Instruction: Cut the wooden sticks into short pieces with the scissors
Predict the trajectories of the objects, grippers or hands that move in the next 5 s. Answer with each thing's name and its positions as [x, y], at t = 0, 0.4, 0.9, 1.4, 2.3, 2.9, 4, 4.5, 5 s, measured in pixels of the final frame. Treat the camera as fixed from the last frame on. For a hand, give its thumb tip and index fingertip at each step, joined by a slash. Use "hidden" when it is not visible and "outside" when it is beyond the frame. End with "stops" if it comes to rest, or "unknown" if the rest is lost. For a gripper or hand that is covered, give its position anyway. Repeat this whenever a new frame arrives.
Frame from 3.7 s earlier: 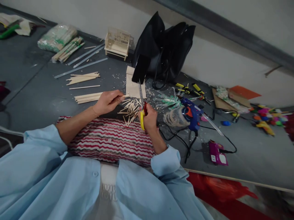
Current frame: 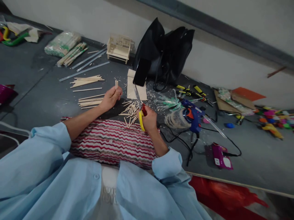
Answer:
red and yellow scissors: [141, 107] [141, 107] [136, 112] [136, 112] [140, 108] stops
thin wooden stick: [116, 89] [122, 102] [117, 108] [116, 110] [116, 98] [89, 83] [106, 108] [104, 112] [104, 112]
thin wooden stick: [117, 89] [123, 100] [118, 107] [117, 109] [117, 98] [92, 80] hidden hidden hidden
left hand: [122, 88]/[120, 94] [130, 103]/[122, 108] [125, 111]/[116, 114] [125, 112]/[116, 116] [124, 96]/[116, 104] [97, 80]/[95, 82] [109, 108]/[110, 109] [91, 94]/[95, 79] [90, 89]/[93, 71]
right hand: [138, 111]/[139, 112] [137, 111]/[139, 110] [132, 114]/[135, 110] [132, 115]/[134, 111] [139, 113]/[139, 113] [141, 114]/[141, 113] stops

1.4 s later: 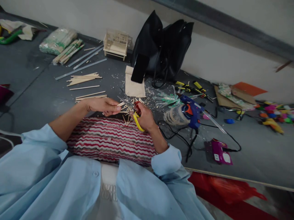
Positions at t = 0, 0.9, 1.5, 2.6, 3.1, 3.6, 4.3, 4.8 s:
red and yellow scissors: [135, 109] [139, 105] [140, 105] [138, 106] [138, 105] [138, 106] stops
thin wooden stick: [114, 107] [113, 96] [86, 81] [104, 106] [102, 110] stops
thin wooden stick: [115, 106] [115, 95] [89, 78] hidden hidden hidden hidden hidden
bundle of wooden sticks: [84, 78] [84, 78] [84, 78] [84, 78] [84, 78] [85, 74] [83, 71] [77, 71]
left hand: [123, 109]/[114, 114] [122, 93]/[114, 101] [94, 78]/[93, 80] [108, 106]/[109, 107] [89, 92]/[92, 77] [88, 87]/[91, 69] [91, 73]/[93, 71] [96, 68]/[86, 71]
right hand: [131, 113]/[133, 108] [138, 110]/[138, 111] [140, 111]/[140, 111] stops

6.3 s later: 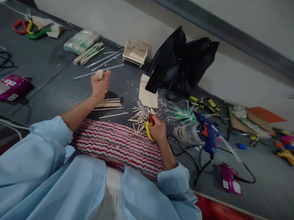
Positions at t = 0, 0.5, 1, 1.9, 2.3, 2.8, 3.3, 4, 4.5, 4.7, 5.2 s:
red and yellow scissors: [147, 118] [147, 117] [147, 116] [148, 116] [149, 114] [156, 114] [156, 114] [156, 114] [153, 115] stops
bundle of wooden sticks: [102, 80] [101, 80] [100, 77] [100, 87] stops
left hand: [110, 68]/[105, 80] [108, 72]/[106, 80] [107, 68]/[102, 79] [115, 91]/[107, 82] [116, 89]/[108, 80] [157, 84]/[149, 70] [160, 83]/[151, 72] [159, 82]/[151, 70] [146, 96]/[148, 95] stops
right hand: [149, 123]/[148, 122] [149, 123]/[148, 122] [149, 122]/[147, 121] [146, 121]/[146, 120] [148, 120]/[148, 120] [154, 118]/[153, 119] [154, 120]/[153, 119] [154, 121]/[153, 120] [152, 123]/[152, 120] stops

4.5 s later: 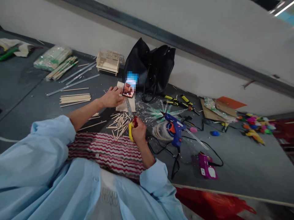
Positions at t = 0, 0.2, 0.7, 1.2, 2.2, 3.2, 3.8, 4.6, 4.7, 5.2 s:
left hand: [124, 101]/[126, 99] [123, 100]/[126, 98] [124, 100]/[127, 97] [126, 82]/[130, 75] [124, 90]/[129, 88] [126, 91]/[129, 89] [126, 87]/[129, 82] [112, 109]/[111, 109] [106, 114]/[105, 113] [97, 120]/[97, 121]

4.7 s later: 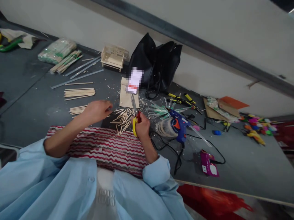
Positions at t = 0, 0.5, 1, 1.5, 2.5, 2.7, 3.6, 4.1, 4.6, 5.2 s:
thin wooden stick: [108, 116] [94, 118] [81, 110] [89, 115] [92, 106] [93, 103] [93, 105] [94, 104] [95, 103] [93, 104]
thin wooden stick: hidden hidden hidden [95, 109] [102, 98] [104, 96] [105, 96] [106, 95] [106, 95] [104, 95]
left hand: [110, 110]/[109, 109] [101, 115]/[101, 117] [94, 108]/[94, 107] [98, 112]/[98, 113] unknown

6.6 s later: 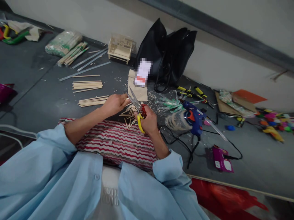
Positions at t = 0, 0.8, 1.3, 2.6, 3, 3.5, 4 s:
thin wooden stick: [120, 103] [121, 103] [121, 104] [122, 102] [122, 101] [121, 103] [117, 96]
thin wooden stick: [121, 102] [122, 102] [122, 103] [124, 102] [123, 101] [123, 103] [119, 96]
left hand: [131, 100]/[126, 103] [131, 100]/[126, 101] [131, 102]/[126, 103] [132, 101]/[127, 101] [133, 101]/[127, 105] [134, 103]/[125, 107] [127, 91]/[123, 97]

